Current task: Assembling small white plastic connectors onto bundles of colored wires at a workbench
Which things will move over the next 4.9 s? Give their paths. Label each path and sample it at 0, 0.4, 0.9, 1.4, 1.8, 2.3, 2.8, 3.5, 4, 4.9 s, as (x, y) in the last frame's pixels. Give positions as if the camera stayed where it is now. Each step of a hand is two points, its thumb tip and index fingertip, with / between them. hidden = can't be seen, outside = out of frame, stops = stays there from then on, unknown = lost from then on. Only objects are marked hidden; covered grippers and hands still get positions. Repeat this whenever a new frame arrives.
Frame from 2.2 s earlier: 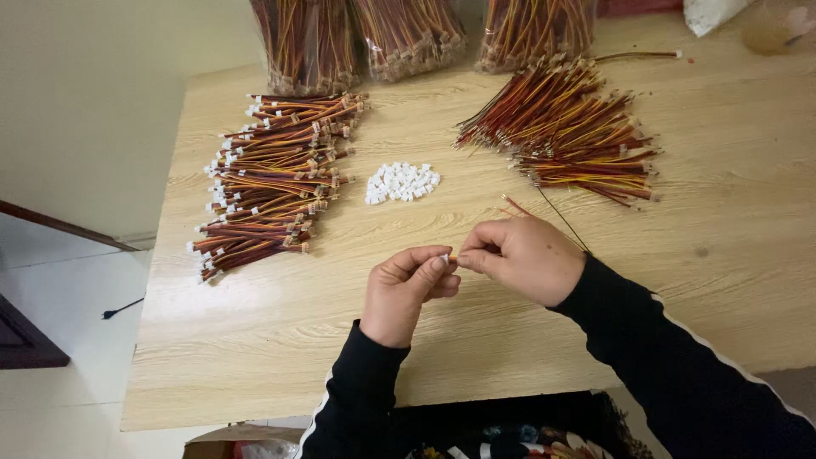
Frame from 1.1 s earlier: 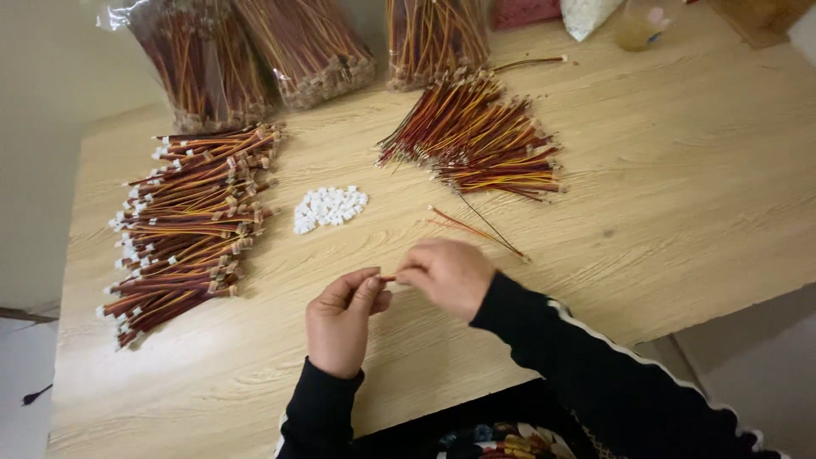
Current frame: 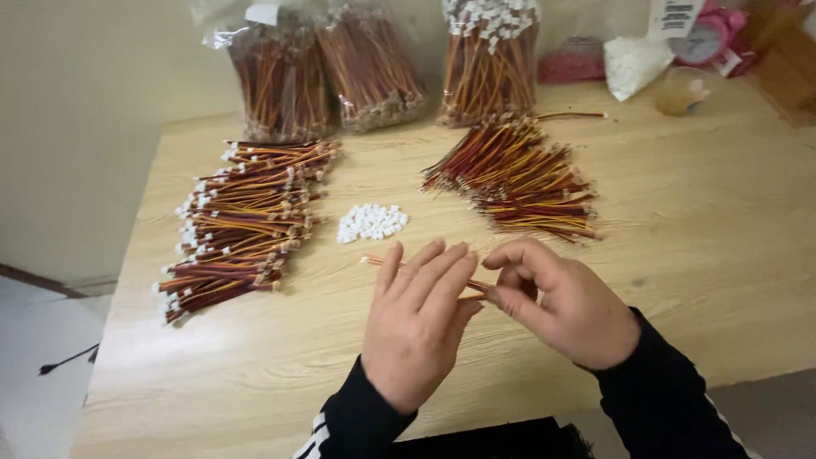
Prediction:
red-yellow-black wire harness: (477, 286) (468, 296) (456, 289) (460, 285) (458, 267) (466, 285) (426, 294) (414, 286) (420, 262) (430, 277)
left hand: (481, 296)/(476, 260) (465, 307)/(471, 285) (459, 299)/(464, 297) (435, 305)/(439, 307) (410, 302)/(414, 312) (420, 306)/(424, 307) (417, 299)/(420, 294) (406, 289)/(411, 290) (345, 247)/(337, 238) (365, 249)/(357, 243)
right hand: (492, 294)/(488, 263) (484, 297)/(479, 263) (459, 303)/(453, 279) (485, 265)/(484, 272) (512, 229)/(514, 228) (430, 299)/(437, 300) (436, 291)/(438, 297) (427, 286)/(427, 293) (435, 269)/(435, 275) (441, 277)/(441, 285)

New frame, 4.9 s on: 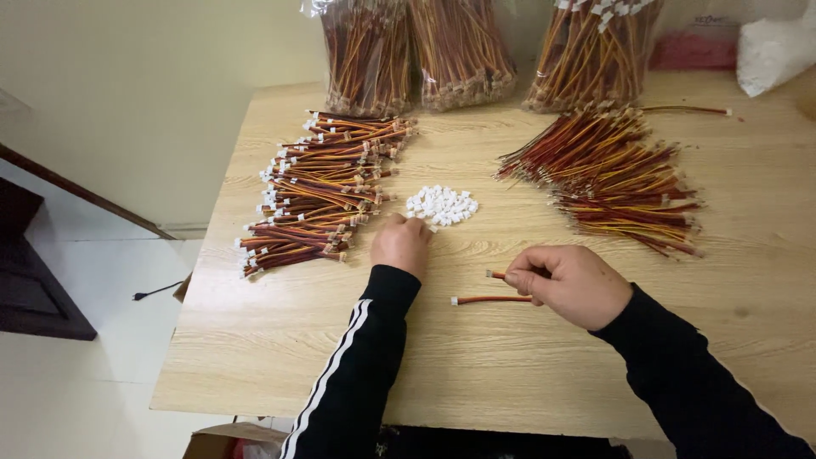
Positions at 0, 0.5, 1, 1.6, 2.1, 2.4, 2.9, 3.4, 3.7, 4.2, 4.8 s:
red-yellow-black wire harness: (505, 277) (501, 288) (510, 296) (510, 296) (510, 295) (511, 294) (542, 295) (541, 293) (540, 294) (539, 292) (509, 292)
small white plastic connector: (432, 228) (470, 271) (485, 288) stops
left hand: (429, 234)/(421, 226) (468, 275)/(474, 260) (477, 292)/(485, 277) (481, 294)/(489, 279) stops
right hand: (512, 276)/(511, 284) (512, 290)/(513, 298) (521, 296)/(524, 309) (521, 296)/(526, 309) (524, 295)/(527, 308) (521, 294)/(528, 306) (519, 293)/(529, 302) stops

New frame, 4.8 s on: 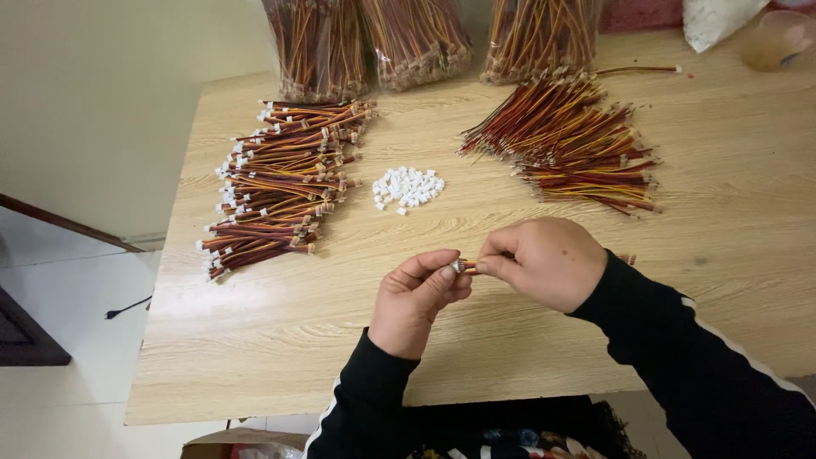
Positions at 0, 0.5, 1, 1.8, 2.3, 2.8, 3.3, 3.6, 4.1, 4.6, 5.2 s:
left hand: (451, 271)/(455, 256) (451, 269)/(455, 254) (455, 269)/(457, 256) (449, 265)/(454, 250) (452, 264)/(459, 255) (452, 264)/(461, 258) (454, 264)/(463, 257) (456, 267)/(464, 262) (464, 274)/(473, 269) (464, 281)/(473, 276) (454, 280)/(457, 268)
right hand: (482, 263)/(490, 271) (478, 267)/(485, 268) (484, 262)/(492, 266) (478, 260)/(483, 267) (479, 256)/(491, 265) (478, 256)/(481, 257) (482, 258)/(484, 262) (482, 260)/(484, 261) (489, 273)/(492, 273) (490, 278)/(497, 290) (472, 279)/(483, 286)

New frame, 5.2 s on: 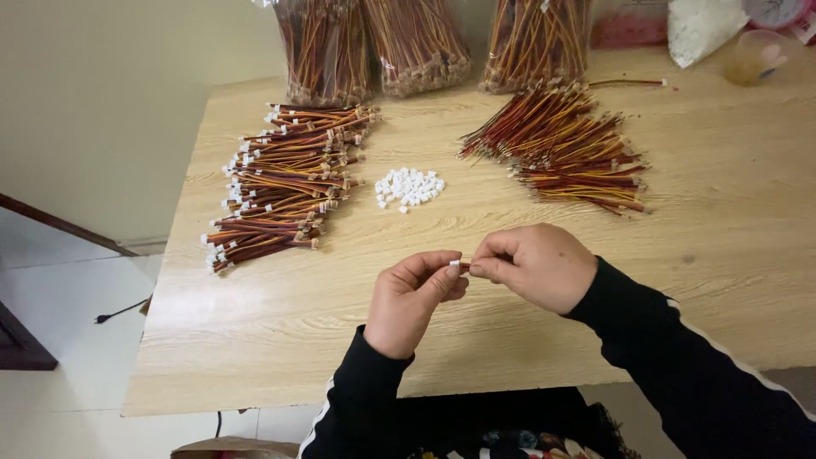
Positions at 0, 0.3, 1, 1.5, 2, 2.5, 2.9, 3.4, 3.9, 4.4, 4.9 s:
red-yellow-black wire harness: (468, 265) (460, 262) (468, 258) (464, 256) (464, 254) (468, 260) (498, 253) (475, 254) (470, 259) stops
left hand: (455, 269)/(458, 259) (449, 263)/(452, 256) (452, 260)/(457, 250) (446, 258)/(455, 249) (444, 254)/(454, 247) (451, 261)/(458, 254) (441, 253)/(449, 248) (446, 255)/(453, 248) stops
right hand: (472, 266)/(482, 274) (462, 261)/(474, 268) (472, 256)/(482, 262) (466, 253)/(478, 262) (470, 259)/(478, 260) (472, 260)/(484, 265) (478, 260)/(483, 252) (476, 252)/(483, 248) (477, 258)/(486, 266) (476, 255)/(484, 260) (470, 253)/(477, 261)

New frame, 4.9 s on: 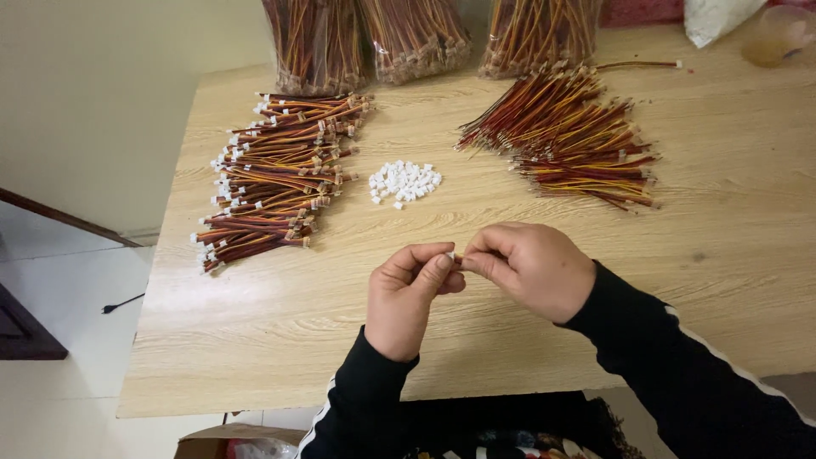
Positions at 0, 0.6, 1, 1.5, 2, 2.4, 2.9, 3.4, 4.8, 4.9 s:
red-yellow-black wire harness: (462, 261) (465, 263) (467, 261) (478, 241) (485, 243) stops
red-yellow-black wire harness: hidden hidden hidden hidden (613, 166) (568, 153) (479, 224) (499, 220) (467, 245) (467, 245)
small white plastic connector: (450, 256) (455, 260) (439, 258) (423, 256) hidden hidden hidden hidden hidden hidden
left hand: (444, 258)/(450, 246) (449, 260)/(454, 251) (449, 261)/(456, 255) (419, 248)/(414, 241) (429, 253)/(425, 241) (465, 238)/(450, 209) (472, 241)/(480, 231) (432, 249)/(436, 260) (449, 244)/(457, 240) (458, 252)/(458, 246)
right hand: (466, 259)/(473, 266) (469, 260)/(477, 267) (463, 253)/(475, 264) (632, 201)/(643, 183) (680, 160)/(683, 163) (623, 141)/(631, 129) (486, 226)/(481, 213) (563, 188)/(559, 173) (481, 247)/(484, 253) (481, 249)/(484, 255)

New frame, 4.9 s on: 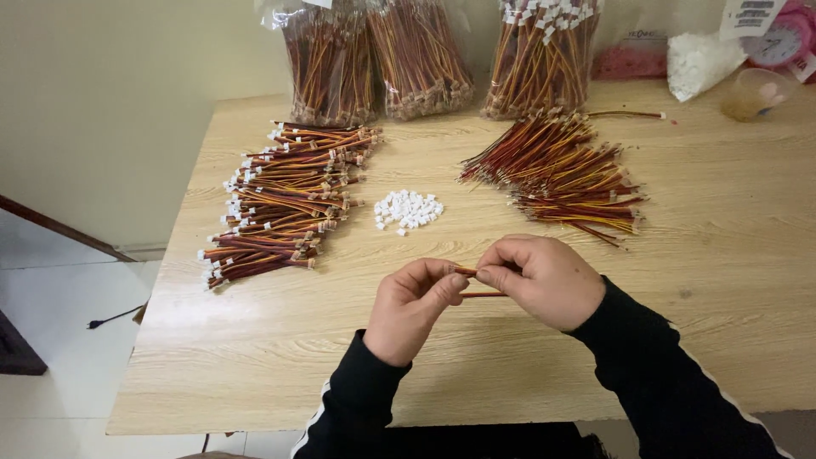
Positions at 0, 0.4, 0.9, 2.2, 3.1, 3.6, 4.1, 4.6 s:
small white plastic connector: hidden hidden hidden hidden (425, 251) (442, 273) (448, 279) (450, 280)
left hand: (461, 278)/(460, 273) (467, 273)/(465, 272) (454, 264)/(461, 274) (436, 256)/(431, 248) (420, 251)/(427, 240) (434, 274)/(445, 262) (441, 280)/(450, 267) (444, 282)/(451, 269)

